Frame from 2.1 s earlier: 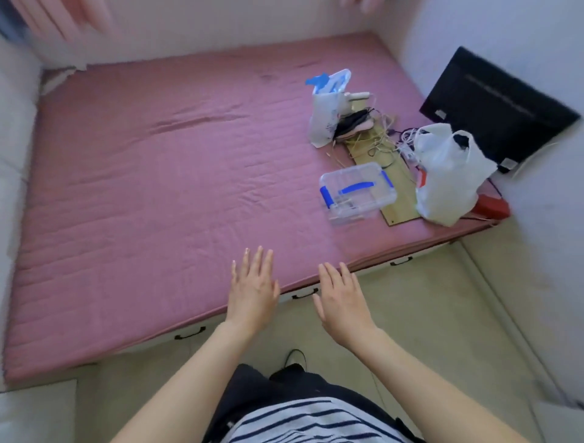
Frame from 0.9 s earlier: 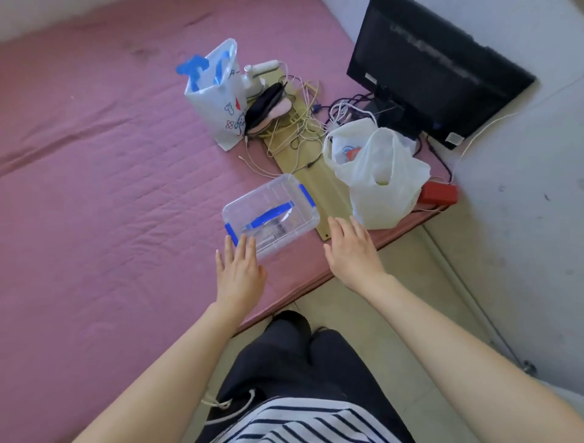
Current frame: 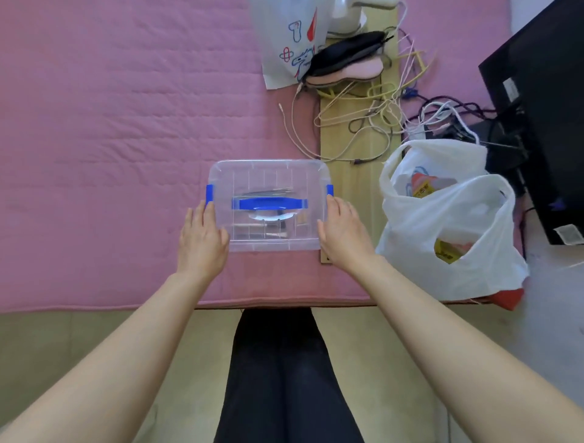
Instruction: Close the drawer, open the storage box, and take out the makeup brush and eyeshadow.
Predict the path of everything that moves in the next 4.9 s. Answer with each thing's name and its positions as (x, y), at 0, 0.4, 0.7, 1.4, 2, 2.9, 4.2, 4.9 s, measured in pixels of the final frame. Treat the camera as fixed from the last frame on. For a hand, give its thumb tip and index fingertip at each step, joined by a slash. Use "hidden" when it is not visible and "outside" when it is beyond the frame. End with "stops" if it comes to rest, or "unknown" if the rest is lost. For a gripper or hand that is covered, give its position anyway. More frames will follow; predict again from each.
clear box lid with blue handle: (269, 202) (269, 202) (269, 202) (270, 203) (268, 203) (271, 192) (269, 138) (267, 136)
left hand: (218, 229)/(205, 204) (217, 207)/(206, 195) (210, 201)/(205, 200) (201, 207)/(204, 220) (228, 205)/(226, 184) (254, 197)/(255, 185) (253, 133)/(253, 129) (249, 128)/(251, 117)
right hand: (321, 219)/(331, 195) (317, 203)/(335, 182) (326, 201)/(333, 181) (333, 207)/(337, 183) (327, 202)/(324, 177) (288, 199)/(290, 187) (282, 136)/(282, 131) (283, 123)/(288, 109)

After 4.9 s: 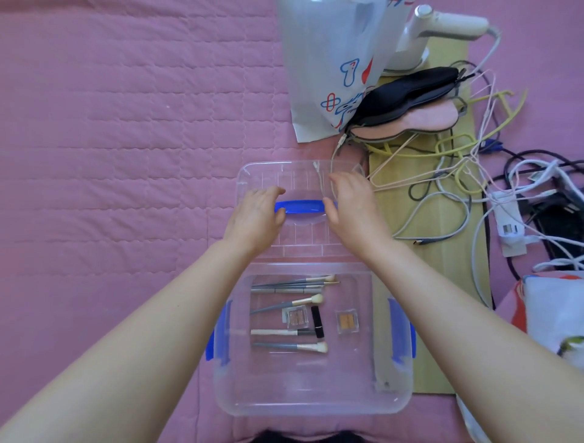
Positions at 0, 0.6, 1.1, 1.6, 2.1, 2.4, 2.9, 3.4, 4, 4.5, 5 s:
black lipstick tube: (317, 322) (317, 322) (317, 322) (317, 322) (317, 322) (317, 322) (289, 328) (308, 320) (330, 328) (317, 332) (319, 328)
gray makeup pencil: (287, 290) (287, 290) (287, 290) (287, 290) (287, 290) (287, 290) (299, 295) (299, 291) (296, 332) (295, 329) (287, 314)
white makeup pen with dark cap: (283, 332) (283, 332) (283, 332) (283, 332) (283, 332) (283, 332) (283, 332) (283, 332) (283, 332) (283, 332) (310, 335)
left hand: (278, 205)/(281, 186) (290, 311)/(297, 298) (299, 322)/(303, 311) (286, 327)/(291, 312) (278, 311)/(283, 305) (287, 296)/(282, 297) (271, 296)/(276, 285) (281, 294)/(278, 287) (281, 335)/(280, 329) (288, 339)/(282, 335) (290, 326)/(284, 328)
right hand: (329, 200)/(334, 178) (345, 323)/(347, 288) (344, 326)/(339, 309) (351, 330)/(340, 311) (334, 319)/(330, 324) (301, 313)/(318, 315) (289, 313)/(306, 301) (302, 319)/(314, 305) (333, 338)/(333, 332) (314, 341)/(313, 330) (317, 335)/(323, 332)

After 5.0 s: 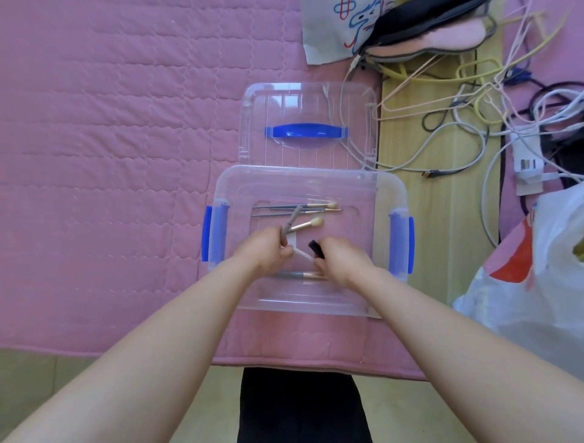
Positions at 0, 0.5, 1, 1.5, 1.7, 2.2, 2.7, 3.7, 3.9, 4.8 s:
brownish eyeshadow in clear square case: hidden (256, 316) outside hidden hidden hidden hidden hidden hidden hidden
black lipstick tube: (317, 248) (382, 292) hidden hidden hidden hidden hidden hidden hidden outside
left hand: (288, 245)/(282, 248) (255, 258)/(263, 270) unknown
right hand: (314, 257)/(320, 256) (337, 262)/(325, 266) outside unknown

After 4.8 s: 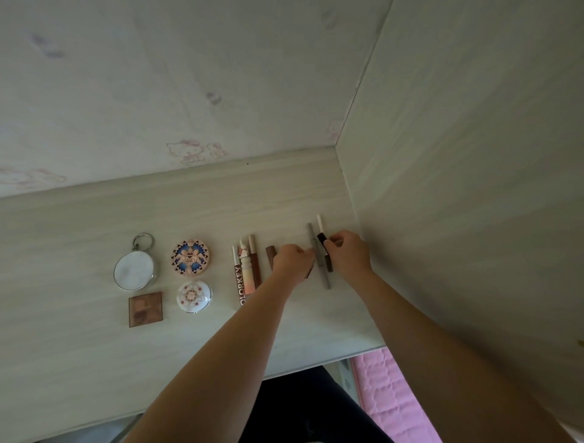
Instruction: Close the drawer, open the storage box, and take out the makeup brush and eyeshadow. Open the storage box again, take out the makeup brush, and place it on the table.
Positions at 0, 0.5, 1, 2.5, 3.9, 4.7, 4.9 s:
orange eyeshadow in clear square case: hidden (349, 261) (330, 270) (309, 286) hidden hidden hidden
black lipstick tube: (323, 240) (346, 232) (357, 232) (357, 232) hidden hidden hidden
left hand: (310, 249)/(310, 263) (310, 277)/(302, 261) (299, 263)/(308, 269) (283, 271)/(290, 253) outside outside outside
right hand: (327, 240)/(329, 241) (348, 246)/(338, 246) (329, 269)/(331, 258) (322, 285)/(324, 270) outside outside outside

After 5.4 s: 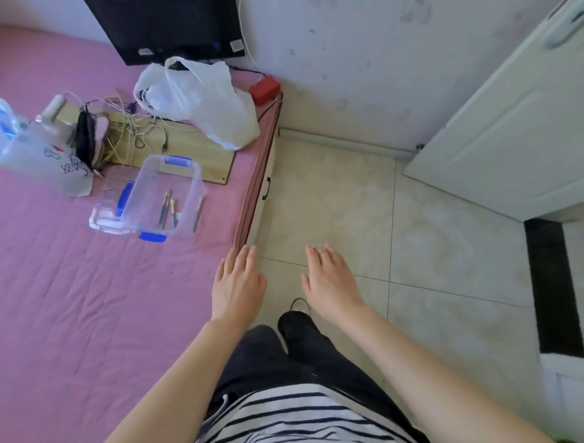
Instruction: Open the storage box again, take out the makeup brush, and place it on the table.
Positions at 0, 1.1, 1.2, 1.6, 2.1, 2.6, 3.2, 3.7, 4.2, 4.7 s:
round fluffy makeup brush: (173, 213) (173, 213) (173, 213) (173, 213) (173, 213) (173, 213) (173, 213) (186, 212) (169, 216) (179, 217)
fine-tipped makeup brush: hidden (165, 210) (165, 210) (165, 210) (165, 210) (165, 210) (165, 210) (165, 210) (171, 210) (184, 213)
left hand: (258, 274)/(250, 247) (214, 129)/(203, 116) (208, 128)/(194, 116) (196, 136)/(175, 132) (168, 169)/(150, 170) (170, 200)/(164, 202) (173, 215)/(171, 216) (187, 216)/(184, 216) (171, 216)/(168, 215) (178, 223)/(181, 220)
right hand: (303, 271)/(310, 242) (240, 102)/(237, 86) (231, 100)/(226, 84) (211, 97)/(196, 88) (174, 133)/(157, 130) (171, 174)/(155, 178) (168, 198)/(162, 202) (175, 196)/(170, 200) (178, 202)/(178, 200) (180, 197)/(179, 196)

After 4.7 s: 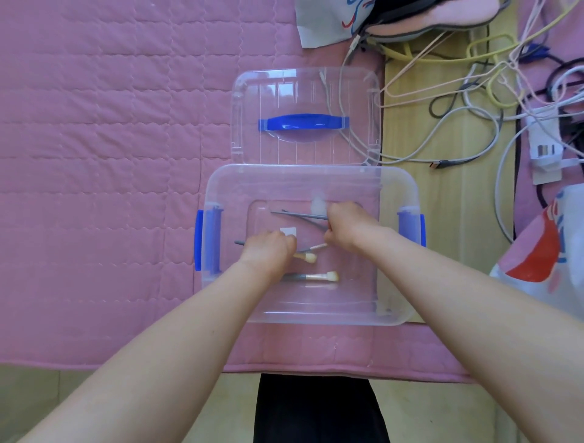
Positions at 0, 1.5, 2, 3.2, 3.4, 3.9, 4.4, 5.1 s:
round fluffy makeup brush: (281, 251) (288, 266) outside hidden hidden hidden hidden hidden
flat makeup brush with blue-gray handle: (303, 277) (300, 271) (273, 371) hidden hidden hidden hidden hidden
fine-tipped makeup brush: (297, 252) hidden (272, 377) hidden hidden hidden hidden hidden
pair of slim gray makeup brushes: (312, 217) (320, 216) (373, 325) hidden hidden hidden hidden hidden
left hand: (271, 249)/(282, 246) (299, 265)/(284, 280) (254, 413)/outside unknown
right hand: (330, 232)/(333, 224) (345, 234)/(337, 229) (456, 398)/(406, 406) unknown

